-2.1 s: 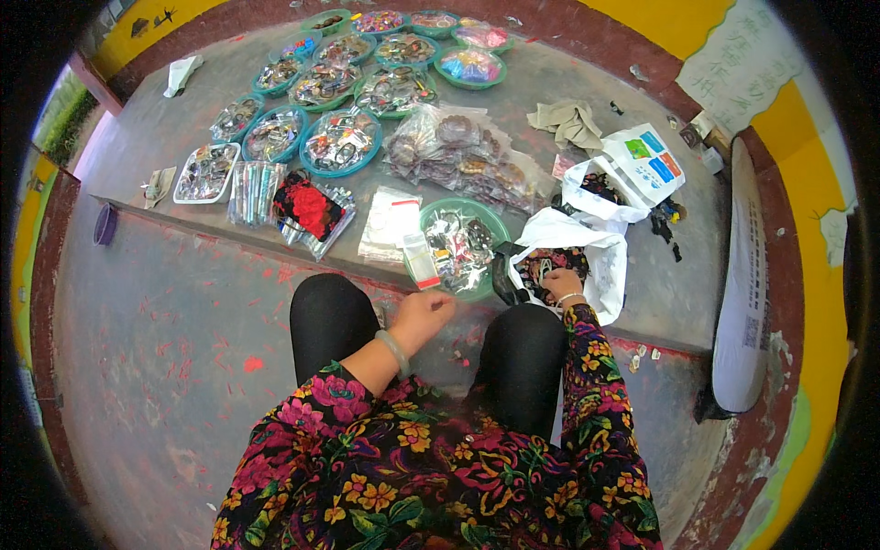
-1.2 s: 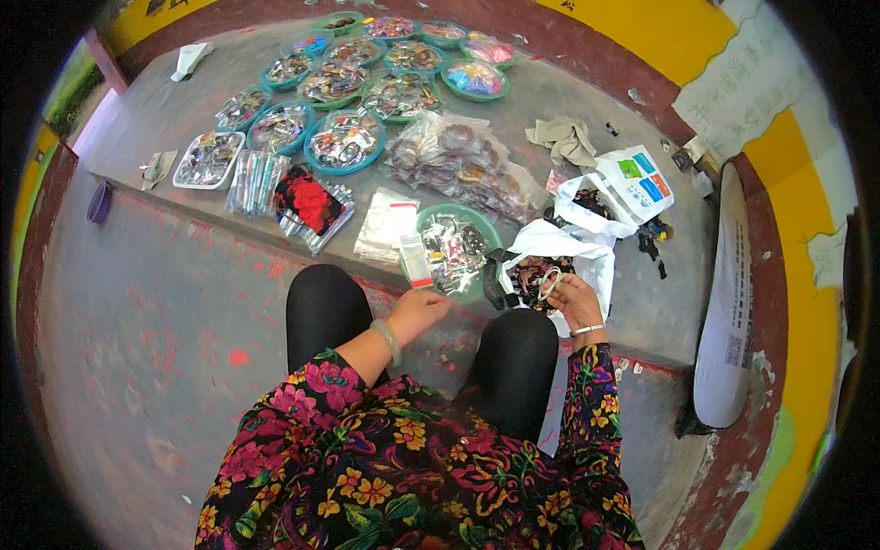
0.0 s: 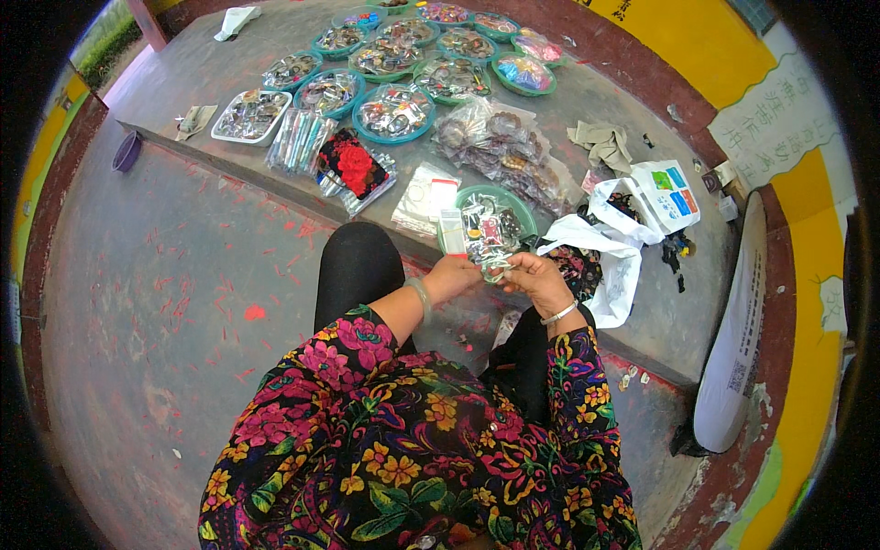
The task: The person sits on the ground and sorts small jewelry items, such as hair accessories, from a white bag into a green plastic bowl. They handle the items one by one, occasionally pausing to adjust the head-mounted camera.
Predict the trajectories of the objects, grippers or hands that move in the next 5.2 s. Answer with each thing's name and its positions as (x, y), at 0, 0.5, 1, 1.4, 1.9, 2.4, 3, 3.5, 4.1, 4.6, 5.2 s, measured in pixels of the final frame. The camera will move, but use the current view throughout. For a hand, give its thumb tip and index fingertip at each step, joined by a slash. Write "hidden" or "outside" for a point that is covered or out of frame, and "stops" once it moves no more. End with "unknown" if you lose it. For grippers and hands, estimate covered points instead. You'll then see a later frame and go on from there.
pale green hair tie: (496, 272) (493, 279) (494, 278) (495, 274) (493, 284) (492, 280) (494, 277) (490, 284) (489, 291) (491, 288) (492, 282)
left hand: (487, 274)/(484, 282) (483, 282)/(481, 284) (483, 282)/(482, 284) (486, 282)/(484, 280) (486, 285)/(484, 284) (490, 280)/(495, 281) (488, 266)/(497, 275) (488, 270)/(495, 278) (488, 269)/(498, 275) (492, 273)/(500, 271) (487, 261)/(496, 260)

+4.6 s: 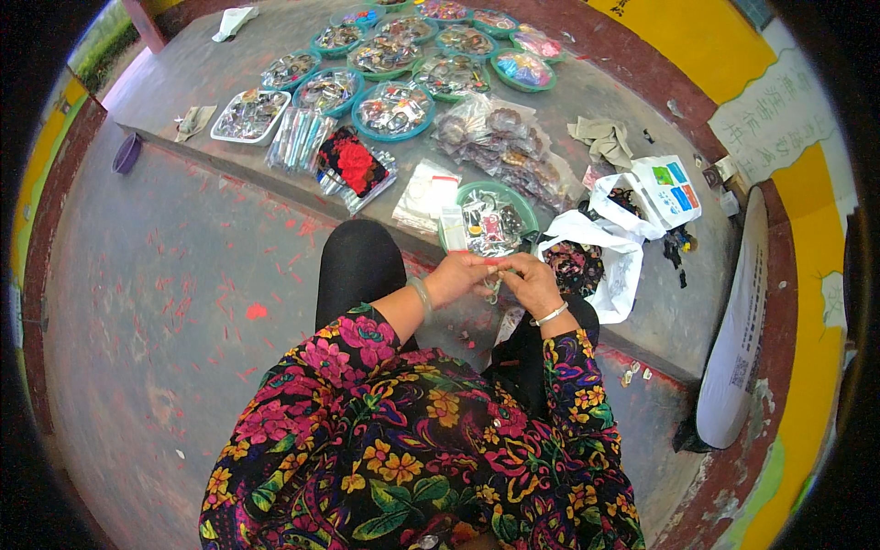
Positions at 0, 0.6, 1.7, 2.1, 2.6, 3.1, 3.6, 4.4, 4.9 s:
left hand: (494, 269)/(502, 267) (488, 257)/(497, 257) (490, 264)/(495, 266) (491, 268)/(491, 269) (491, 269)/(492, 267) (485, 257)/(490, 257) (481, 254)/(490, 254) (482, 258)/(492, 260) (487, 272)/(496, 271)
right hand: (503, 276)/(501, 265) (500, 263)/(504, 261) (502, 262)/(505, 264) (499, 264)/(499, 262) (501, 260)/(500, 258) (499, 261)/(499, 259) (503, 256)/(499, 256) (499, 263)/(499, 252) (497, 267)/(497, 263)

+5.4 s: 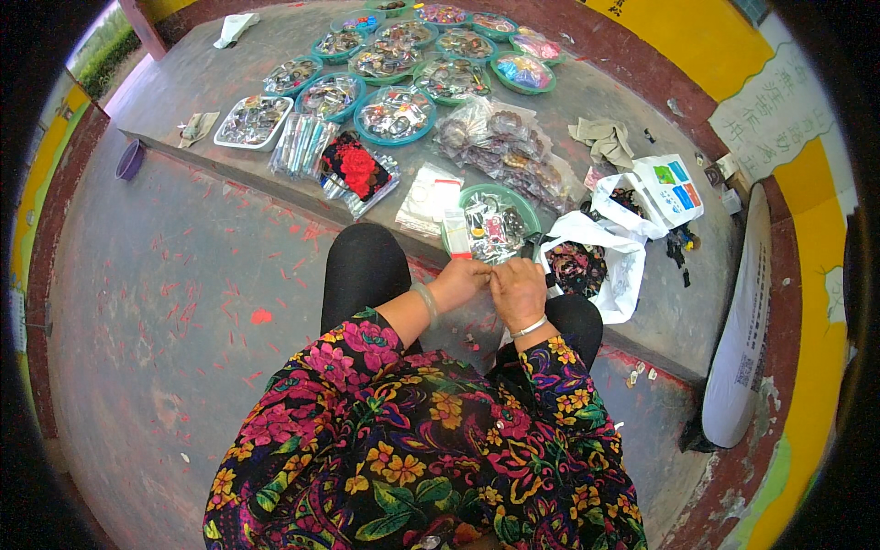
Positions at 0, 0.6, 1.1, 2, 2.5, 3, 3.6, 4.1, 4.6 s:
pale green hair tie: hidden hidden hidden (485, 282) (484, 286) (492, 286) (493, 294) (491, 301) (488, 307)
red and white paper tag: hidden hidden hidden (608, 311) (619, 429) stops
right hand: (495, 276)/(501, 276) (495, 279)/(500, 276) (499, 275)/(501, 274) (622, 307)/(619, 304) (590, 445)/(592, 449) (528, 277)/(533, 264) (501, 282)/(499, 279) (501, 286)/(498, 275) (502, 292)/(494, 286)

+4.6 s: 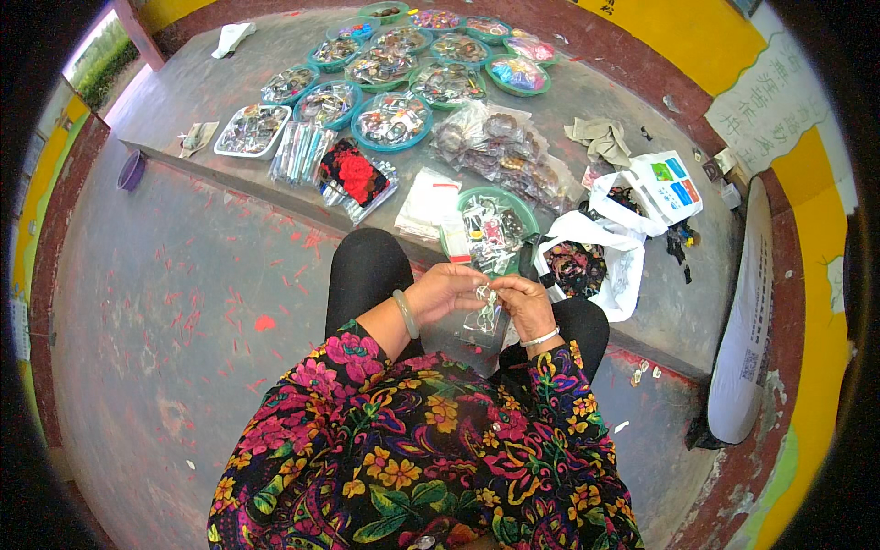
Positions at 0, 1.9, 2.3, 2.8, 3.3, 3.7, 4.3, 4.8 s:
pale green hair tie: (487, 308) (487, 301) (484, 302) (486, 297) (488, 301) (496, 287) (501, 288) hidden
left hand: (477, 279)/(487, 281) (485, 282)/(488, 282) (479, 281)/(480, 285) (476, 275)/(479, 282) (486, 290)/(484, 291) (489, 299)/(490, 299) (485, 297)/(489, 293) (477, 268)/(478, 271)
right hand: (501, 292)/(492, 286) (495, 286)/(494, 286) (494, 286)/(492, 286) (503, 279)/(500, 282) (499, 287)/(499, 289) (512, 279)/(510, 278) (515, 278)/(512, 276) (537, 269)/(531, 262)

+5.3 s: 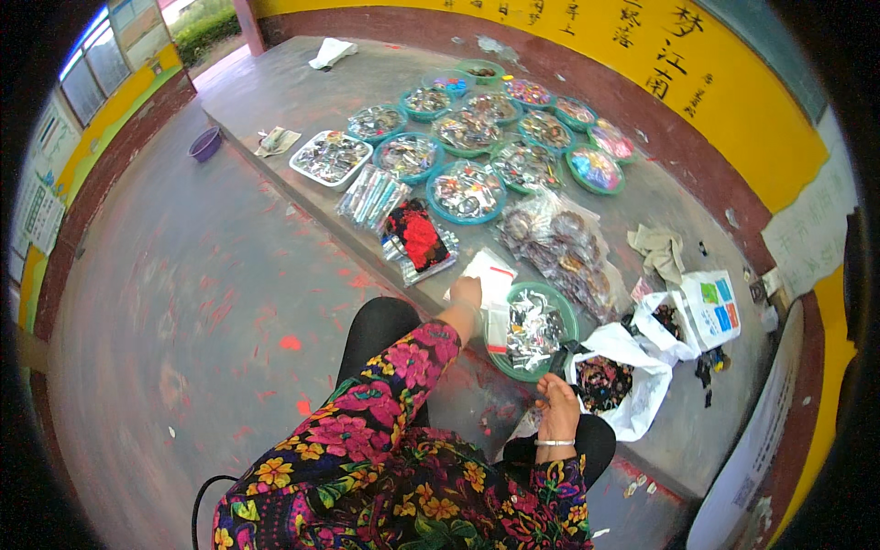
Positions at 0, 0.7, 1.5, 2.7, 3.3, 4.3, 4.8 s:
red and black floral pouch: (417, 236) (418, 228) (402, 321) (416, 421) (424, 433) (407, 438) (408, 439)
black smartphone: hidden hidden hidden (448, 385) (450, 375) (443, 364) (443, 364)
left hand: (480, 278)/(474, 283) (422, 241)/(406, 250) (440, 325)/(444, 294) (441, 410)/(445, 382) (444, 404)/(449, 376) (443, 394)/(447, 365) (443, 393)/(447, 365)
right hand: (553, 382)/(548, 376) (536, 384)/(531, 381) (507, 350)/(511, 331) (428, 411)/(432, 390) (433, 416)/(440, 389) (463, 384)/(469, 368) (458, 386)/(460, 365)

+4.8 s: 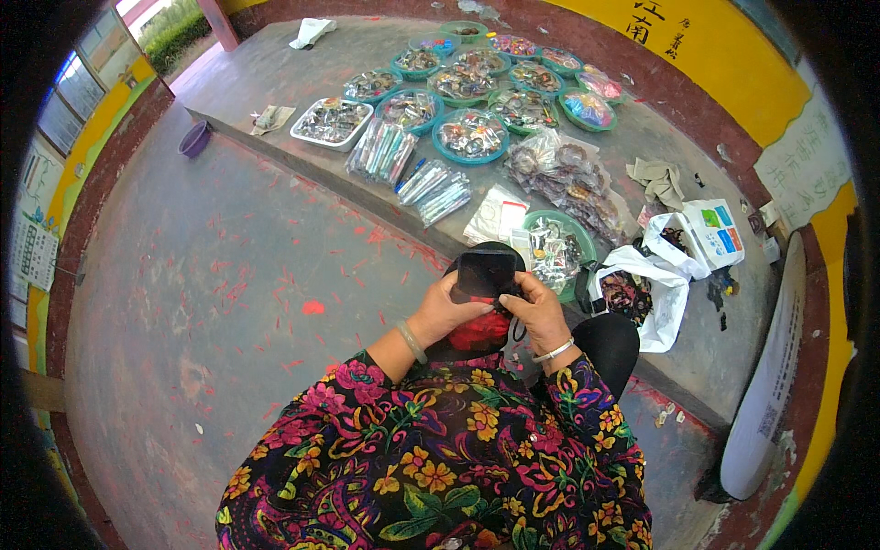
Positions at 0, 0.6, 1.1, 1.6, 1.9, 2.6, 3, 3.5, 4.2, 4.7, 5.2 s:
black smartphone: (484, 278) (484, 276) (484, 275) (485, 276) (485, 276) (484, 278) (483, 276) (488, 289) (494, 310) (493, 315) hidden
left hand: (488, 307)/(487, 280) (488, 304)/(486, 277) (488, 304)/(486, 274) (490, 304)/(487, 276) (491, 305)/(487, 276) (489, 305)/(487, 274) (486, 306)/(485, 276) (477, 323)/(483, 282) (445, 325)/(447, 309) (438, 304)/(434, 304) (436, 296)/(426, 298)
right hand: (502, 296)/(500, 277) (493, 294)/(501, 277) (495, 295)/(503, 273) (496, 297)/(504, 273) (497, 297)/(503, 272) (497, 297)/(502, 272) (496, 301)/(503, 273) (513, 317)/(516, 283) (542, 317)/(538, 302) (556, 323)/(554, 321) (554, 342)/(553, 338)

